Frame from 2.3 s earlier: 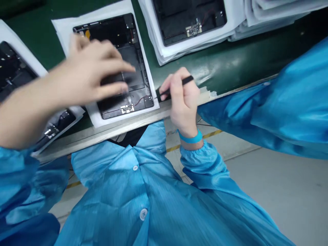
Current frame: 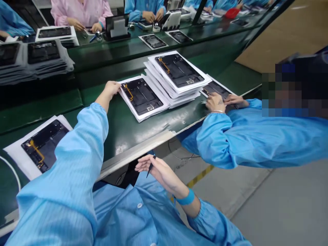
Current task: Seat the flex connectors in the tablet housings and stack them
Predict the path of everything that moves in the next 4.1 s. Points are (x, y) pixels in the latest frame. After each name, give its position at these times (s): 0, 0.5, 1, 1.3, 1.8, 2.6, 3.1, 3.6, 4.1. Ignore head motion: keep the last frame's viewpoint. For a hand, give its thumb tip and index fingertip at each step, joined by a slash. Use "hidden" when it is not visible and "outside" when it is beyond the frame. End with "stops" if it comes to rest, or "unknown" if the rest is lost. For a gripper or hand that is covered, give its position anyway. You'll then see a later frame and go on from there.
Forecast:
black tablet housing on white sheet: (142, 96) (137, 105) (114, 126) (108, 132) (105, 135) (106, 133) stops
black tweezers: (151, 165) (162, 127) (135, 154) (124, 174) (136, 145) (126, 137) (127, 140) (129, 142) (128, 145)
left hand: (124, 80)/(121, 82) (112, 95)/(112, 99) (98, 107)/(96, 110) (93, 114)/(97, 112) (89, 119)/(89, 120) (118, 155)/(118, 149) (120, 157)/(122, 152) (119, 158)/(123, 153) (117, 159)/(123, 155)
right hand: (150, 155)/(138, 162) (163, 114)/(156, 117) (134, 143)/(126, 142) (121, 158)/(111, 164) (134, 135)/(128, 141) (122, 135)/(124, 141) (122, 135)/(126, 142) (124, 140)/(127, 145) (124, 140)/(125, 148)

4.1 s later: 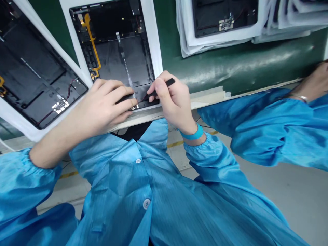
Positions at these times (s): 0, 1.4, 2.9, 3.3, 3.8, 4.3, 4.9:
black tweezers: (157, 91) (156, 94) (156, 95) (154, 97) (152, 94) (152, 95) (153, 92)
left hand: (130, 110)/(138, 106) (132, 111)/(137, 104) (135, 108)/(131, 106) (134, 110)/(134, 106) (137, 110)/(131, 108) (131, 110)/(134, 104) (132, 110)/(138, 105)
right hand: (156, 78)/(146, 97) (152, 88)/(144, 101) (148, 95)/(147, 102) (146, 95)/(143, 101) (146, 90)/(142, 99) (150, 93)/(142, 101) (151, 84)/(144, 94)

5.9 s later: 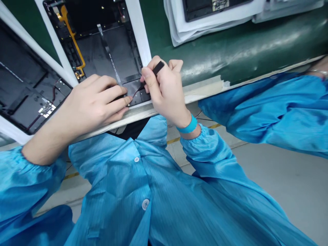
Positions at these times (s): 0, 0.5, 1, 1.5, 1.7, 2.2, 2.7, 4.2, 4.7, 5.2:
black tablet housing on white sheet: (96, 46) (96, 46) (96, 46) (96, 46) (96, 46) (96, 46) (96, 46) (96, 46) (96, 46) (96, 64)
black tweezers: (148, 79) (153, 77) (153, 77) (151, 80) (152, 79) (152, 79) (149, 80) (156, 75) (157, 73) (131, 150)
left hand: (127, 106)/(130, 99) (133, 105)/(133, 94) (132, 107)/(137, 90) (132, 107)/(135, 93) (135, 107)/(132, 95) (134, 108)/(132, 93) (133, 107)/(133, 93) (133, 108)/(140, 89) (135, 107)/(138, 92) unknown
right hand: (140, 67)/(137, 84) (146, 64)/(142, 84) (144, 67)/(140, 84) (144, 70)/(141, 87) (144, 71)/(141, 87) (144, 70)/(142, 88) (138, 73)/(138, 87) (148, 63)/(142, 83) (150, 64)/(144, 82) (124, 138)/(126, 157)

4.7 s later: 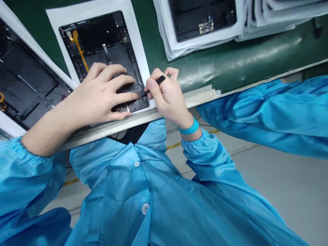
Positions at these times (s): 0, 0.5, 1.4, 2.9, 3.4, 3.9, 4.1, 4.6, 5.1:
black tablet housing on white sheet: (102, 61) (99, 77) (91, 110) (37, 99) (36, 98) (41, 90) outside (1, 98) outside
black tweezers: (155, 85) (131, 153) (136, 151) hidden hidden (37, 160) hidden hidden hidden
right hand: (148, 78)/(144, 92) (126, 143)/(127, 160) (141, 138)/(136, 141) unknown

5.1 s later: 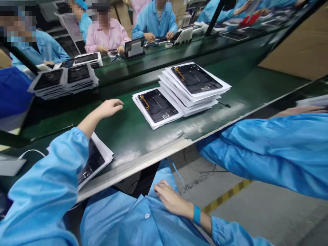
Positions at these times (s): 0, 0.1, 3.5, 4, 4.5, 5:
black tablet housing on white sheet: (157, 105) (156, 105) (128, 136) (125, 134) stops
left hand: (120, 106)/(121, 105) (136, 101)/(133, 97) (106, 124)/(107, 122) (141, 156)/(141, 151) (142, 156)/(145, 149) (141, 159)/(145, 150)
right hand: (159, 191)/(157, 197) (168, 176)/(164, 181) unknown

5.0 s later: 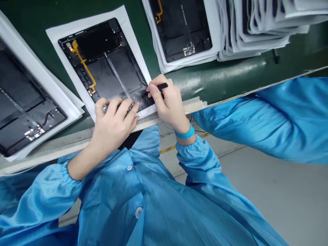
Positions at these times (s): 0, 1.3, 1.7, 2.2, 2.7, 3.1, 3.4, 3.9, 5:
black tweezers: (155, 90) (154, 98) (153, 98) (155, 97) (153, 98) (152, 98) (152, 98) (152, 98) (151, 91)
left hand: (132, 117)/(140, 105) (131, 116)/(139, 107) (130, 116)/(140, 108) (132, 115)/(139, 107) (130, 114)/(136, 107) (134, 114)/(136, 109) (130, 110)/(134, 105) (131, 111)/(135, 108) (131, 113)/(135, 108)
right hand: (151, 85)/(146, 96) (147, 96)/(142, 103) (147, 97)/(142, 104) (149, 94)/(143, 103) (146, 96)/(142, 103) (146, 96)/(141, 103) (146, 96)/(143, 104) (147, 96)/(143, 104) (145, 89)/(141, 98)

